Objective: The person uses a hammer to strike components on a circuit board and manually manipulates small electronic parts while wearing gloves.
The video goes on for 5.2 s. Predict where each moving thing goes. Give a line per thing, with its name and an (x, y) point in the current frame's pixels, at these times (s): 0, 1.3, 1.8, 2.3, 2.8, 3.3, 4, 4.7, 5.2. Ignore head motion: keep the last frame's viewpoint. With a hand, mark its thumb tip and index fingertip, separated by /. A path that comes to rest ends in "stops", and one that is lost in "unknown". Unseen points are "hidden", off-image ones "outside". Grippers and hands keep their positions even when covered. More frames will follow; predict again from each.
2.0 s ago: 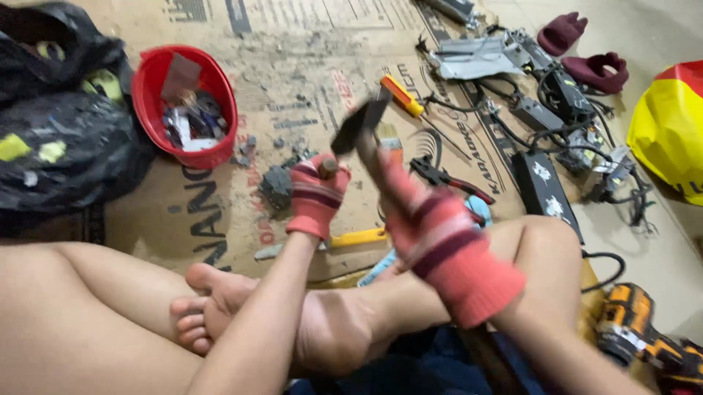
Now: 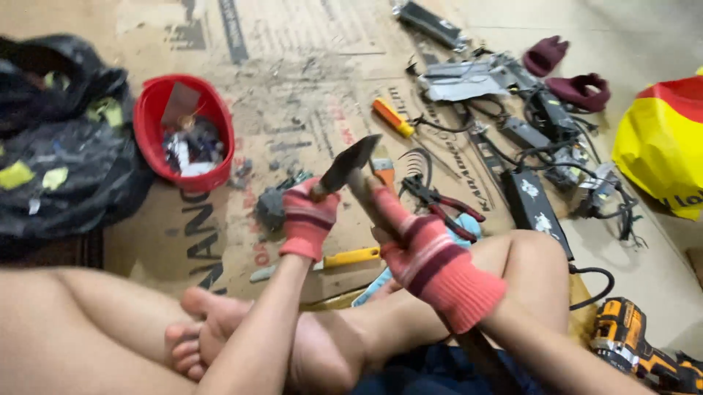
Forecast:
wooden-handled hammer: (391, 225) (449, 230) (402, 212) (469, 214) (525, 128) (470, 186) (439, 254) (410, 108) (392, 111)
screwdriver with beige handle: (319, 193) (241, 196) (247, 210) (366, 148) (400, 152) (392, 148) (342, 204) (328, 157) (328, 157)
small copper wire coil: hidden (296, 232) (301, 219) hidden hidden hidden (365, 176) (339, 132) (338, 132)
left hand: (332, 187)/(332, 192) (229, 179)/(253, 195) (218, 180)/(218, 197) (386, 144)/(382, 155) (413, 149)/(412, 156) (406, 149)/(401, 155) (346, 205)/(341, 217) (359, 180)/(354, 192) (354, 174)/(355, 188)
right hand: (417, 180)/(399, 181) (433, 208)/(428, 162) (399, 227)/(398, 198) (450, 207)/(446, 196) (512, 141)/(528, 108) (465, 202)/(461, 164) (435, 248)/(439, 224) (404, 133)/(418, 99) (391, 162)/(397, 133)

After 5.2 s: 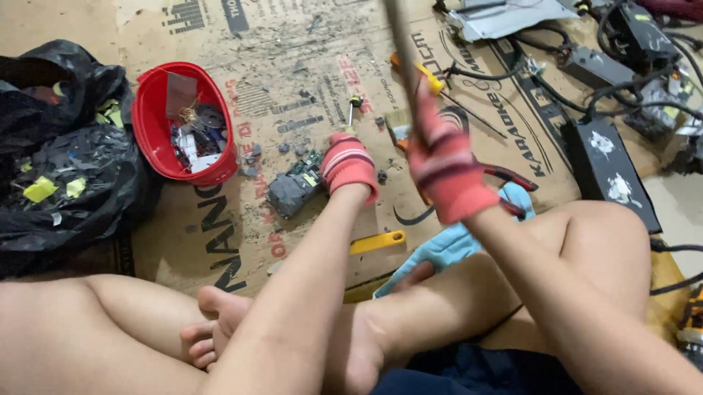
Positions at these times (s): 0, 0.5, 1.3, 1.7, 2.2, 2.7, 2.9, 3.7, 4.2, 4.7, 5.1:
wooden-handled hammer: (409, 71) (395, 104) (403, 125) (416, 138) (437, 135) (448, 131) (408, 140) (385, 52) (359, 52) (356, 121) (360, 113)
screwdriver with beige handle: (348, 131) (348, 129) (357, 143) (270, 172) (316, 148) (297, 99) (305, 128) (308, 127) (313, 134) (314, 130) (316, 127)
gray potted circuit board: (297, 184) (297, 184) (297, 184) (297, 184) (331, 146) (328, 96) stops
small copper wire coil: (356, 101) (355, 100) (359, 101) (269, 117) (359, 115) (285, 44) hidden hidden hidden hidden hidden
left hand: (378, 147)/(381, 162) (366, 137)/(373, 154) (364, 149)/(365, 160) (301, 196)/(261, 190) (318, 168)/(300, 153) (326, 103)/(312, 116) (311, 120)/(307, 134) (313, 135)/(305, 143) (314, 134)/(307, 141) (316, 134)/(309, 141) (320, 135)/(314, 142)
right hand: (411, 135)/(417, 98) (413, 142)/(414, 104) (406, 180)/(416, 137) (408, 180)/(425, 137) (433, 167)/(448, 129) (442, 162)/(457, 128) (409, 174)/(423, 137) (392, 93)/(379, 42) (388, 115)/(389, 97) (381, 126)/(377, 128) (397, 146)/(388, 113)

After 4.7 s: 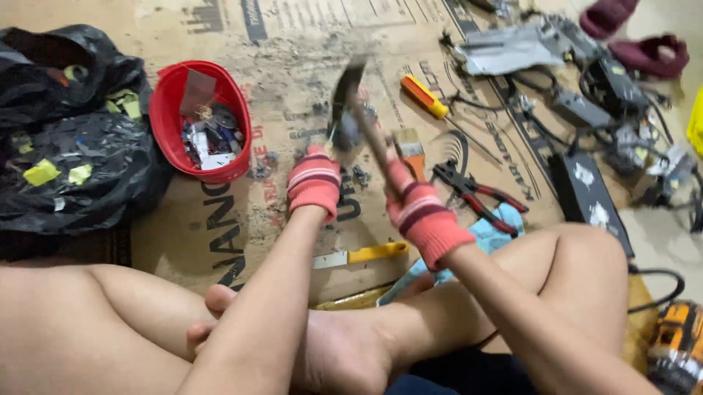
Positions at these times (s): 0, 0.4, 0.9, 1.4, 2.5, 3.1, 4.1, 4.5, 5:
wooden-handled hammer: (377, 143) (382, 135) (402, 135) (427, 119) (404, 148) (443, 102) (422, 241) stops
screwdriver with beige handle: (328, 147) (331, 144) (333, 154) (336, 152) (351, 142) (346, 143) (358, 224) (333, 248) (304, 254)
small copper wire coil: hidden hidden hidden hidden hidden (352, 117) (411, 194) (384, 204) (356, 208)
left hand: (331, 151)/(322, 157) (335, 152)/(326, 159) (338, 159)/(330, 165) (342, 163)/(335, 168) (357, 155)/(350, 162) (350, 148)/(344, 156) (352, 248)/(340, 206) (328, 273)/(313, 233) (310, 274)/(280, 237)
right hand: (401, 149)/(395, 150) (414, 169)/(409, 138) (408, 178)/(411, 144) (432, 164)/(441, 119) (420, 197)/(414, 163) (435, 147)/(442, 113) (398, 220)/(410, 176) (458, 172)/(456, 160) (435, 183)/(441, 173)

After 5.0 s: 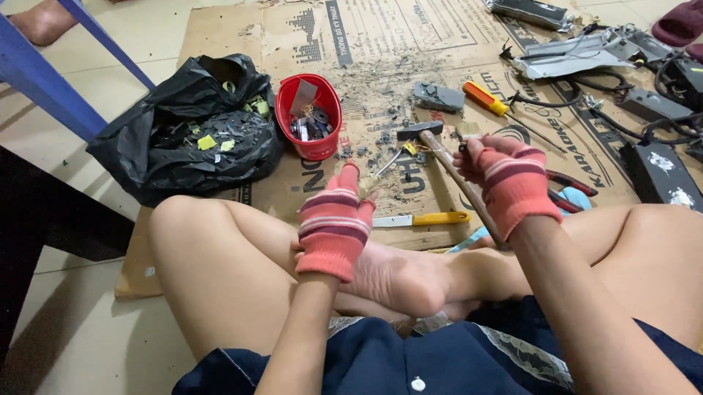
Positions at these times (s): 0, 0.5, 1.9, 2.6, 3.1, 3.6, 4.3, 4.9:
screwdriver with beige handle: (370, 182) (350, 181) (423, 198) (447, 196) (473, 206) (397, 183) (420, 189) (420, 189)
small copper wire coil: (409, 147) (370, 141) (442, 173) (460, 174) (475, 187) (466, 194) (453, 204) (419, 197)
left hand: (375, 194)/(354, 172) (350, 197)/(325, 179) (394, 212)/(394, 189) (421, 219)/(367, 234) (443, 222)/(433, 207) (369, 202)/(347, 178) (456, 178)/(471, 180) (417, 214)/(417, 193)
right hand: (473, 136)/(480, 135) (456, 170)/(453, 171) (513, 124)/(514, 131) (519, 125)/(519, 130) (538, 142)/(545, 141) (678, 111)/(675, 103) (533, 113)/(546, 127) (486, 174)/(484, 173)

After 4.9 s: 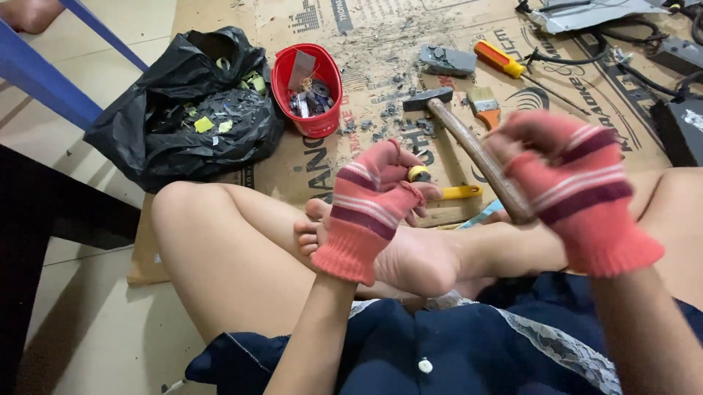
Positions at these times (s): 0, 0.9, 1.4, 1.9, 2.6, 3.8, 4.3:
small copper wire coil: (418, 173) (426, 185) (433, 180) (431, 188) (439, 184) (452, 177) (464, 193)
strip of yellow tape: hidden hidden hidden hidden (457, 171) (477, 161) (471, 192)
left hand: (417, 192)/(415, 169) (419, 207)/(394, 170) (359, 191)/(399, 161) (392, 201)/(397, 164) (438, 186)/(430, 173) (450, 162)/(443, 167) (456, 187)/(456, 188)
right hand: (494, 144)/(492, 143) (447, 189)/(443, 180) (455, 180)/(447, 181) (451, 193)/(447, 183) (486, 163)/(479, 150) (489, 149)/(489, 144) (478, 171)/(472, 179)

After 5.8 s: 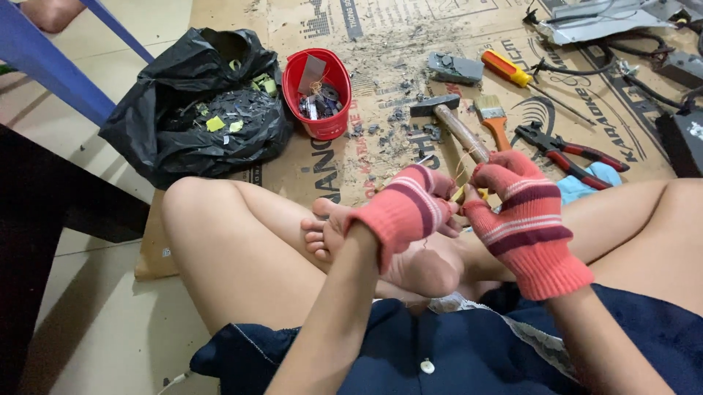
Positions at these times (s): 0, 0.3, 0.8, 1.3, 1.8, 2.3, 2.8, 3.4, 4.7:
small copper wire coil: (456, 197) (463, 189) (463, 192) (454, 200) (452, 196) (448, 188) (447, 191) (475, 202) (328, 166)
strip of yellow tape: (462, 193) hidden hidden hidden (468, 183) (464, 182) (459, 181) (481, 206) (343, 109)
left hand: (457, 201)/(461, 195) (474, 175)/(466, 169) (470, 172)/(470, 178) (462, 196)/(468, 198) (457, 190)/(475, 178) (457, 187)/(438, 148) (444, 188)/(440, 158) (469, 164)/(472, 187) (314, 166)/(329, 164)
right hand: (470, 190)/(472, 191) (473, 175)/(475, 174) (473, 187)/(474, 194) (472, 191)/(468, 192) (489, 152)/(488, 164) (451, 176)/(458, 178) (454, 190)/(463, 189) (477, 190)/(482, 187) (346, 110)/(356, 103)

